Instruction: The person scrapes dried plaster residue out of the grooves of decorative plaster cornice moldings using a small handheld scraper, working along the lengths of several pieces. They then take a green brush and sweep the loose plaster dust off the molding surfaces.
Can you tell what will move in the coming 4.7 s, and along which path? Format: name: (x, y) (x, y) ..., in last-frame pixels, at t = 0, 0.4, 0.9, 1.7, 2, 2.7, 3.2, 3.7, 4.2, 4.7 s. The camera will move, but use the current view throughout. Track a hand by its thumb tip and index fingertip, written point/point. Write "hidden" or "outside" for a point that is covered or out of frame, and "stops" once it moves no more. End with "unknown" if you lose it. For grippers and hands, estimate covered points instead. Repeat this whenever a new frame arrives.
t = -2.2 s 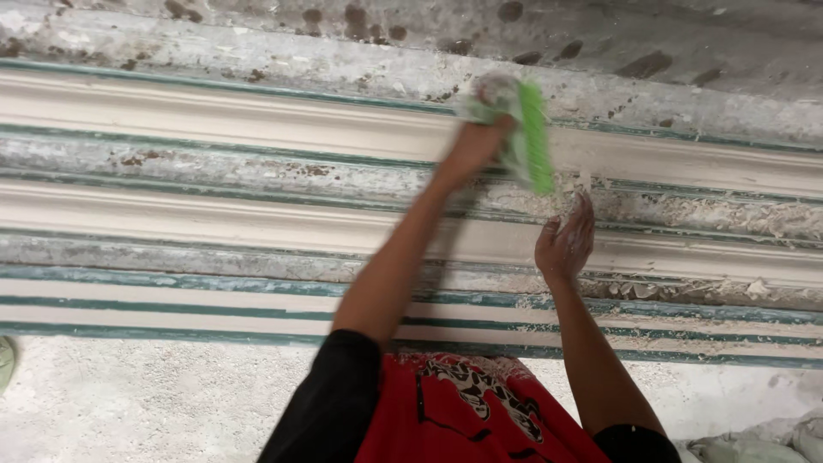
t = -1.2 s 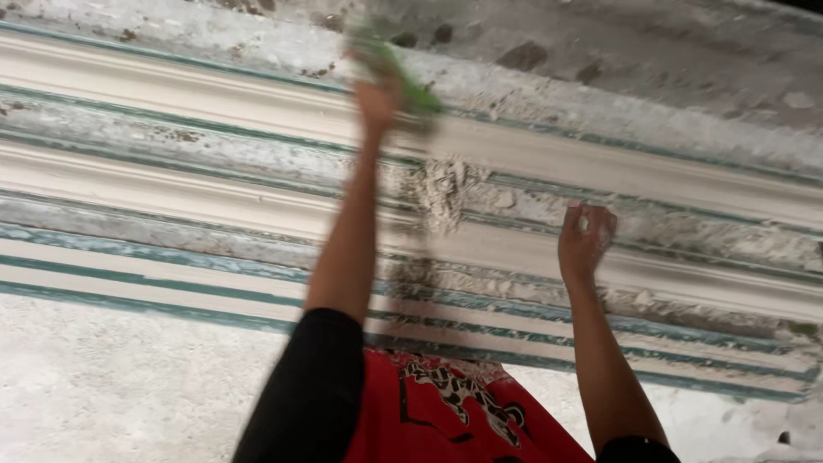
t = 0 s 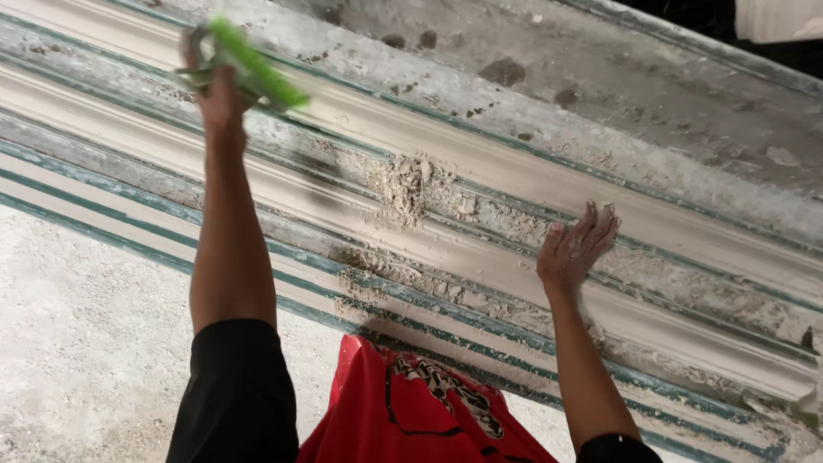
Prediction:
left hand: (252, 55)/(231, 25) (463, 170)/(466, 128) (455, 208)/(448, 170) (398, 216)/(399, 173) (403, 220)/(395, 183) (358, 211)/(350, 170) (170, 191)/(161, 169) (179, 195)/(153, 167) (273, 214)/(243, 186) (198, 220)/(183, 189)
right hand: (562, 225)/(589, 206) (593, 234)/(618, 214) (555, 230)/(579, 209) (568, 248)/(594, 230) (527, 260)/(546, 238) (515, 261)/(515, 255) (512, 272)/(514, 279) (500, 275)/(509, 256) (474, 295)/(500, 275) (509, 339)/(535, 327)

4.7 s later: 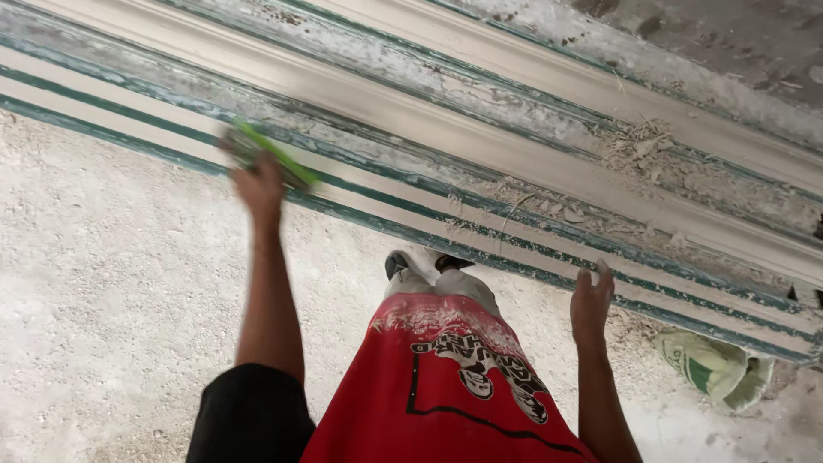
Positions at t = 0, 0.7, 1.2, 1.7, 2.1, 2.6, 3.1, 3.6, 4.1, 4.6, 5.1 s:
left hand: (295, 150)/(274, 120) (342, 213)/(324, 173) (483, 236)/(488, 196) (607, 288)/(598, 241) (504, 252)/(493, 225) (617, 270)/(623, 234) (582, 238)/(572, 206) (470, 191)/(443, 156) (443, 176)/(425, 141) (562, 245)/(564, 203) (587, 266)/(576, 229)
right hand: (581, 268)/(598, 259) (572, 320)/(551, 320) (608, 323)/(594, 321) (642, 314)/(599, 306) (655, 329)/(621, 325) (678, 324)/(643, 322) (640, 287)/(629, 277) (635, 265)/(622, 257) (652, 257)/(643, 242) (645, 249)/(654, 233) (648, 258)/(662, 240)

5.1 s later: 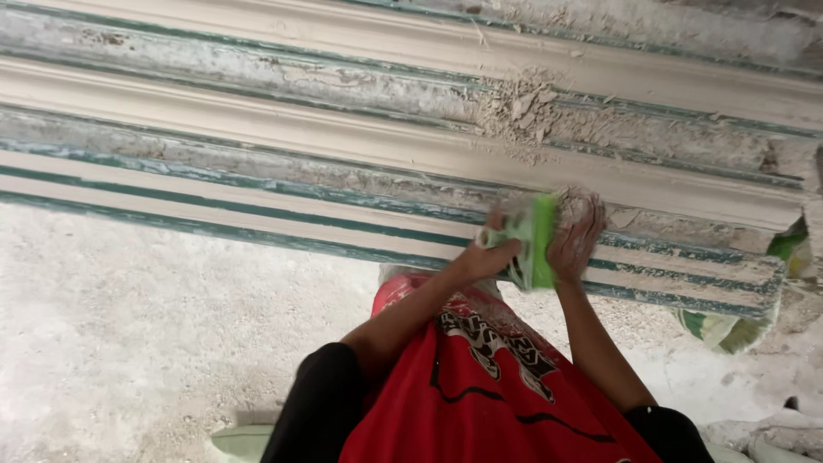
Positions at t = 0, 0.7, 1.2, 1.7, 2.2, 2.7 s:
left hand: (502, 238)/(491, 198) (535, 186)/(530, 145) (493, 149)/(467, 110) (359, 89)/(325, 57) (446, 104)/(430, 63) (608, 137)/(605, 93)
right hand: (569, 221)/(586, 197) (577, 214)/(596, 192) (581, 209)/(601, 189) (579, 209)/(599, 192) (582, 212)/(602, 196) (585, 212)/(611, 199)

